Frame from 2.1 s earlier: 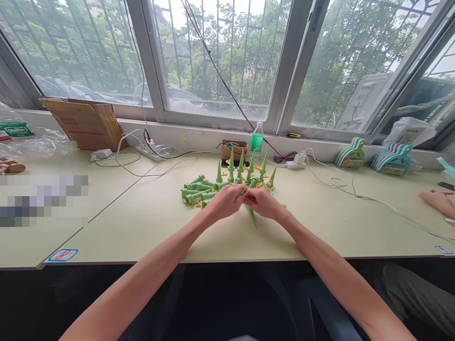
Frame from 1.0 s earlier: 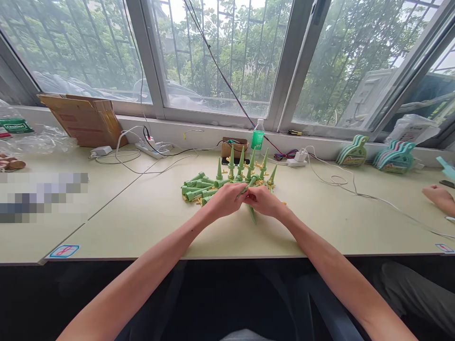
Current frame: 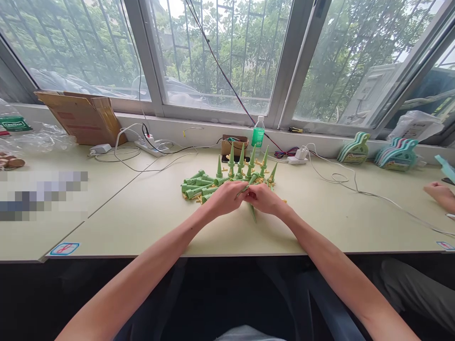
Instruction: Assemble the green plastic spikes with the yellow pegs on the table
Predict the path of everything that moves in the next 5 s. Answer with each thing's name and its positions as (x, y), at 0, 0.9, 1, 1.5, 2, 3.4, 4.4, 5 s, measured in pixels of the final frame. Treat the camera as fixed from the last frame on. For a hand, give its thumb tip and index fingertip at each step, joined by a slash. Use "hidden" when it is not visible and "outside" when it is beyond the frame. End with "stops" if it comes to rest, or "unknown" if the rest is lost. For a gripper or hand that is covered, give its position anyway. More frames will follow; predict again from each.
green plastic spike: (242, 190) (242, 185) (242, 184) (242, 186) (241, 185) (241, 185) (238, 180) (238, 181)
left hand: (245, 192)/(242, 198) (244, 186)/(244, 192) (244, 186)/(244, 191) (245, 187)/(243, 193) (244, 186)/(243, 192) (244, 186)/(243, 192) (244, 182)/(243, 187) (245, 182)/(242, 187)
right hand: (244, 197)/(250, 201) (243, 194)/(246, 198) (243, 193)/(246, 197) (244, 192)/(247, 198) (243, 192)/(248, 198) (244, 192)/(246, 197) stops

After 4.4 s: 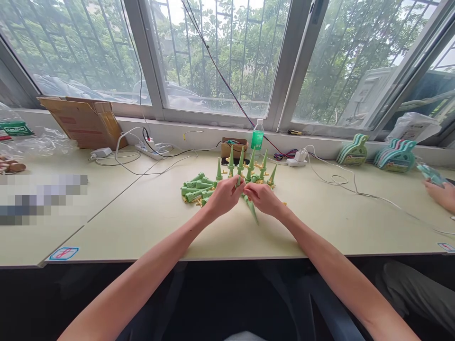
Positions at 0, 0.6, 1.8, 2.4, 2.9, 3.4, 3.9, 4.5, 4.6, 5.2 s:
green plastic spike: (238, 183) (238, 183) (241, 190) (241, 189) (241, 190) (241, 190) (240, 190) (238, 186) (238, 186) (229, 178)
green plastic spike: (252, 208) (252, 209) (254, 211) (254, 211) (254, 213) (258, 213) (252, 202) (251, 200) (251, 200) (249, 188)
left hand: (244, 184)/(243, 189) (244, 185)/(242, 190) (245, 190)/(245, 194) (245, 190)/(244, 195) (246, 190)/(245, 195) (246, 189)/(242, 196) (246, 189)/(243, 196) (244, 187)/(242, 193) (244, 186)/(242, 192) (238, 177)/(235, 184)
right hand: (245, 189)/(251, 199) (245, 191)/(253, 200) (243, 198)/(250, 202) (242, 197)/(251, 203) (241, 199)/(249, 202) (243, 206)/(248, 197) (239, 207)/(247, 200) (242, 203)/(245, 199) (244, 202)/(246, 201) (249, 193)/(248, 186)

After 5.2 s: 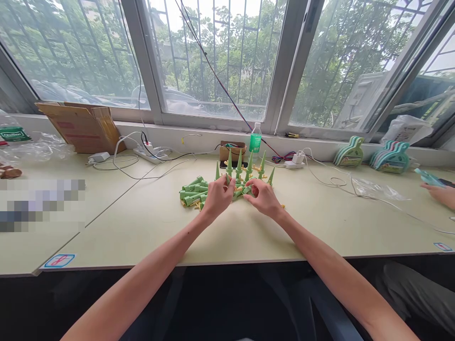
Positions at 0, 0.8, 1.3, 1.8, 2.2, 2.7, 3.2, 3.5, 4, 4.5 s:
green plastic spike: (227, 181) (234, 193) (233, 192) (233, 192) (232, 194) (205, 167) (210, 152) (211, 153) (214, 160) (216, 160)
green plastic spike: (248, 190) (255, 187) (256, 185) (255, 180) (256, 177) (254, 180) (251, 182) (249, 182) stops
left hand: (237, 180)/(234, 188) (241, 194)/(239, 198) (240, 195)/(237, 192) (240, 195)/(238, 193) (239, 196)/(237, 199) (214, 171)/(211, 173) (218, 154)/(215, 157) (218, 155)/(215, 159) (218, 165)/(214, 167) (216, 157)/(210, 157)
right hand: (247, 196)/(247, 189) (253, 187)/(250, 178) (253, 185)/(250, 178) (250, 182)/(249, 180) (251, 181)/(251, 183) (249, 183)/(248, 185) (246, 186)/(245, 188) (245, 188)/(245, 189) stops

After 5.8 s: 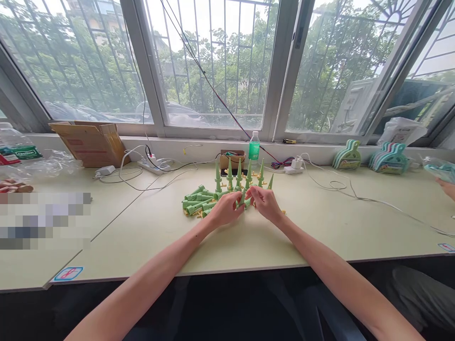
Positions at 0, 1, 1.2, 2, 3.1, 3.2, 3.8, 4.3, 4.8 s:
right hand: (251, 187)/(248, 198) (255, 203)/(253, 201) (254, 204)/(252, 200) (253, 205)/(249, 201) (252, 203)/(248, 199) (253, 203)/(248, 199) (251, 204)/(247, 199) (252, 201)/(247, 198) (250, 204)/(247, 199)

